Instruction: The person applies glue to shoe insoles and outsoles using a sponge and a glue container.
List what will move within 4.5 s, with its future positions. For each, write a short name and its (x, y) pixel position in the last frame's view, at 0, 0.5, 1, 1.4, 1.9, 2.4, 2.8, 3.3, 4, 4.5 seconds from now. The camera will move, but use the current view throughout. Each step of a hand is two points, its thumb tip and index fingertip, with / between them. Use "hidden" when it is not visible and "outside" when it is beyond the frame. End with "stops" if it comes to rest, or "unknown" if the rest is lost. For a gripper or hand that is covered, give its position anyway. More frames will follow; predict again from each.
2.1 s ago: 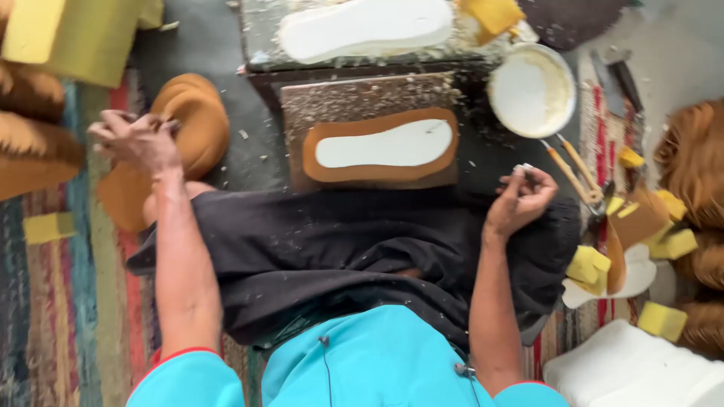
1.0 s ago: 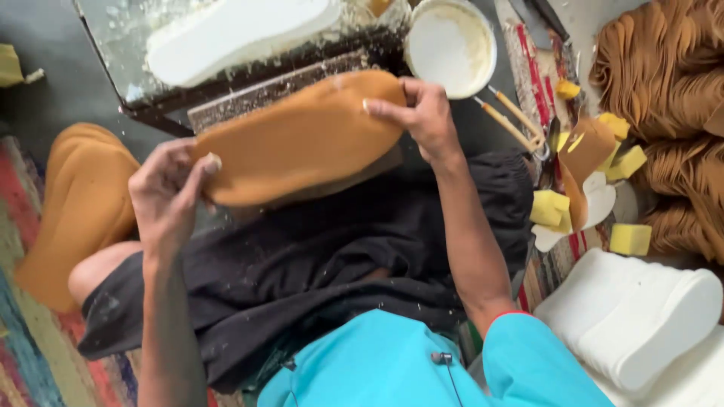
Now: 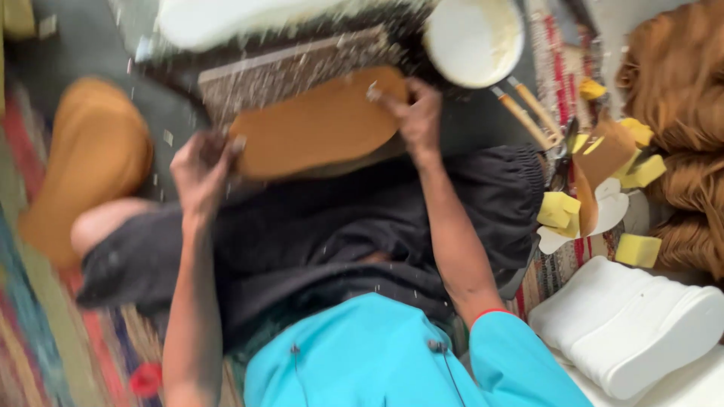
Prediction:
brown sole sheet: (319, 123) (321, 140) stops
white foam insole: (243, 14) (243, 14) (243, 14) (243, 14) (243, 14) (243, 14) (243, 14) (243, 14) (243, 14) outside
yellow glue sponge: hidden hidden outside (484, 53) (486, 47) outside outside outside (255, 14) (408, 10)
left hand: (234, 146)/(225, 140) (238, 154)/(228, 142) (199, 64)/(164, 23) (210, 59)/(192, 31) (204, 71)/(198, 33) (186, 62)/(196, 45) (230, 101)/(206, 54) outside (192, 63)/(196, 40) outside
right hand: (378, 99)/(392, 92) (417, 118)/(430, 118) outside (500, 80)/(500, 56) (498, 66)/(494, 46) outside (265, 33)/outside outside (296, 54)/outside (413, 9)/outside

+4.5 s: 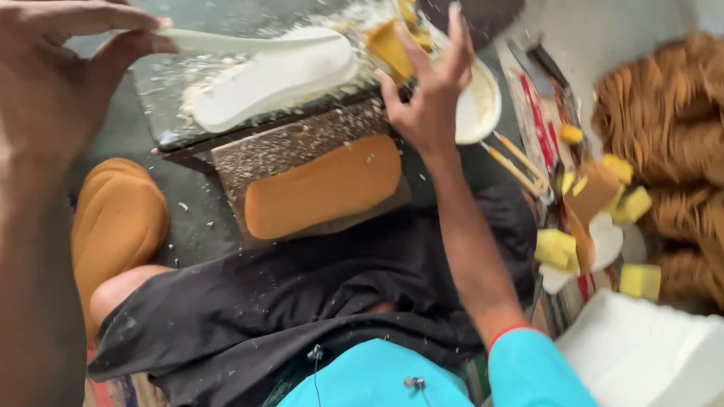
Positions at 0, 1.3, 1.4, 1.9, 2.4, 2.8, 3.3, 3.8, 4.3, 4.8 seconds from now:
brown sole sheet: (113, 235) (113, 235) (113, 235) (113, 235) (113, 235) (103, 232) (303, 249) (308, 161) (311, 169) (310, 185)
white foam insole: (251, 42) (321, 188) (320, 186) (319, 188) (322, 177) (322, 177) (322, 177) hidden hidden hidden
left hand: (157, 39)/(155, 20) (263, 205)/(238, 192) (264, 208)/(238, 193) (262, 206)/(237, 190) (166, 192)/(150, 173) (95, 232)/(91, 224) (255, 304)/(257, 269) (237, 207)/(230, 190) (241, 208)/(235, 196) (244, 202)/(235, 194)
right hand: (386, 72)/(400, 25) (376, 160)/(388, 149) (381, 164)/(377, 160) (379, 205)/(332, 183) (445, 157)/(437, 146) (474, 175)/(474, 174) (368, 231)/(363, 219) (378, 158)/(384, 153) (376, 151)/(384, 145) (426, 159)/(438, 162)

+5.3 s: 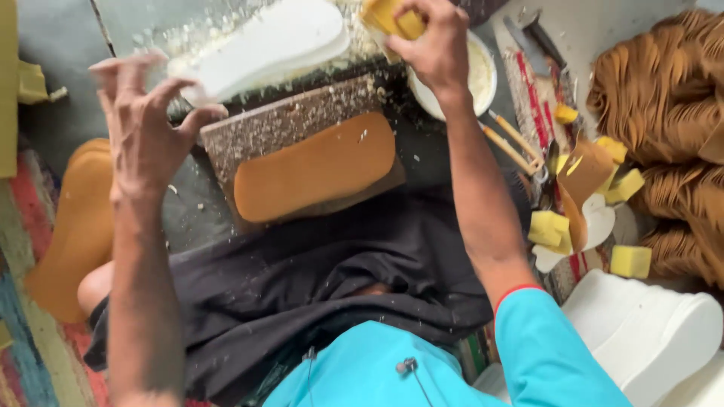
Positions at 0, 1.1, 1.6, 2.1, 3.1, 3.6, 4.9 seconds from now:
white foam insole: (262, 50) (262, 50) (262, 50) (262, 50) (253, 97) (321, 179) (306, 185)
yellow glue sponge: (391, 18) (303, 22) outside (199, 135) (396, 35) stops
left hand: (219, 108)/(189, 80) (202, 127)/(187, 105) (209, 91)/(189, 93) (294, 8)/outside (136, 131)/(138, 113) (243, 211)/(200, 190) (257, 209)/(224, 190)
right hand: (391, 39)/(401, 13) (316, 52)/(302, 32) (383, 21)/outside (223, 163)/(197, 134) (382, 79)/(400, 34) (393, 148)/(402, 131) (354, 206)/(320, 170)

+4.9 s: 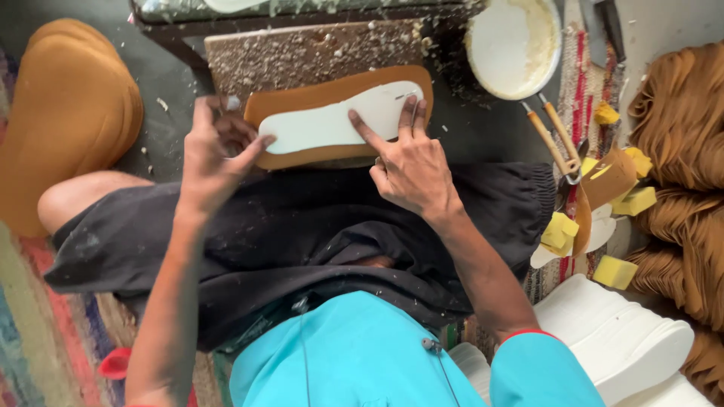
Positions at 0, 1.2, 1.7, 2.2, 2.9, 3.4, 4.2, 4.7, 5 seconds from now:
brown sole sheet: (62, 124) (321, 191) (347, 96) (348, 113) stops
white foam insole: (337, 122) (342, 100) hidden hidden hidden hidden hidden hidden hidden
yellow glue sponge: outside outside outside outside outside (561, 16) outside outside outside
left hand: (269, 137)/(233, 106) (271, 192)/(269, 171) (254, 101)/(242, 73) (249, 120)/(236, 104) (224, 15)/outside (220, 28)/outside (225, 39)/(202, 6) (223, 63)/(207, 6) (139, 107)/(83, 88)
right hand: (378, 158)/(351, 107) (339, 196)/(325, 185) (442, 76)/(449, 78) (438, 108)/(458, 102) outside (538, 60)/(558, 22) outside outside outside

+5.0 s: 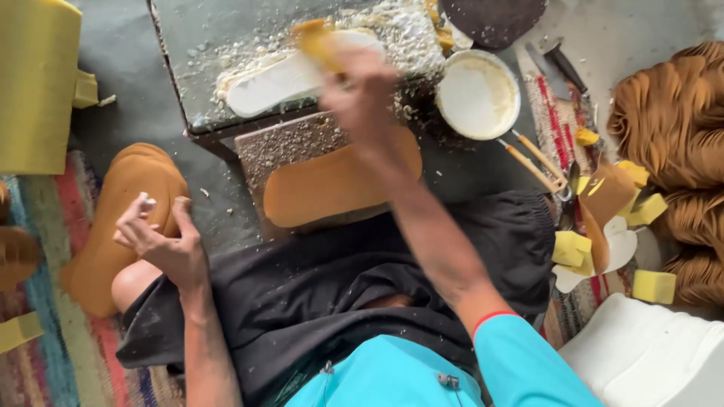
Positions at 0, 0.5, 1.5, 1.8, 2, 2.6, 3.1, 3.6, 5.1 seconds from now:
white foam insole: (288, 79) (288, 79) (288, 79) (306, 54) (311, 48) (333, 44) (340, 227) (347, 168) (339, 173)
yellow glue sponge: (319, 45) (325, 73) (411, 7) stops
left hand: (191, 202)/(155, 195) (179, 203)/(144, 183) (223, 115)/(199, 80) (230, 93)/(225, 50) (239, 65)/(245, 68) (174, 72)/(179, 69) (242, 243)/(244, 235) (274, 189)/(246, 164) (279, 189)/(258, 178)
right hand: (328, 67)/(330, 52) (315, 97)/(330, 69) (483, 153)/(490, 145) (488, 162)/(497, 159) (488, 162)/(496, 158) (439, 93)/(474, 50) (406, 211)/(414, 209) (415, 148)/(427, 160) (402, 190)/(361, 153)

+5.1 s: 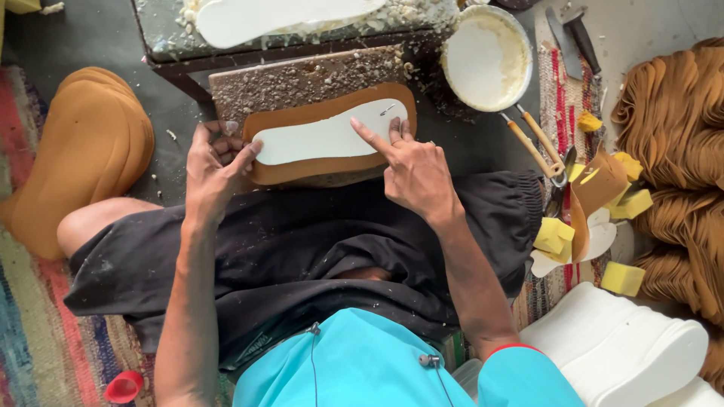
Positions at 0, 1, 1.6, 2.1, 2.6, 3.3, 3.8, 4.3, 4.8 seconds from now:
brown sole sheet: (77, 158) (66, 164) (318, 239) (334, 140) stops
yellow glue sponge: outside outside outside outside outside outside (535, 41) (518, 62) outside
left hand: (257, 145)/(233, 128) (30, 131)/outside (289, 271)/(290, 220) (246, 152)/(237, 130) (219, 157)/(209, 145) (205, 61)/(150, 8) (205, 140)/(186, 119) (161, 115)/(141, 116) (170, 124)/(160, 109)
right hand: (397, 162)/(356, 114) (467, 143)/(472, 139) (358, 231)/(355, 219) (415, 117)/(414, 99) (426, 135)/(443, 124) (481, 50)/(493, 53) (513, 59)/(544, 40) (501, 83)/(526, 61) outside

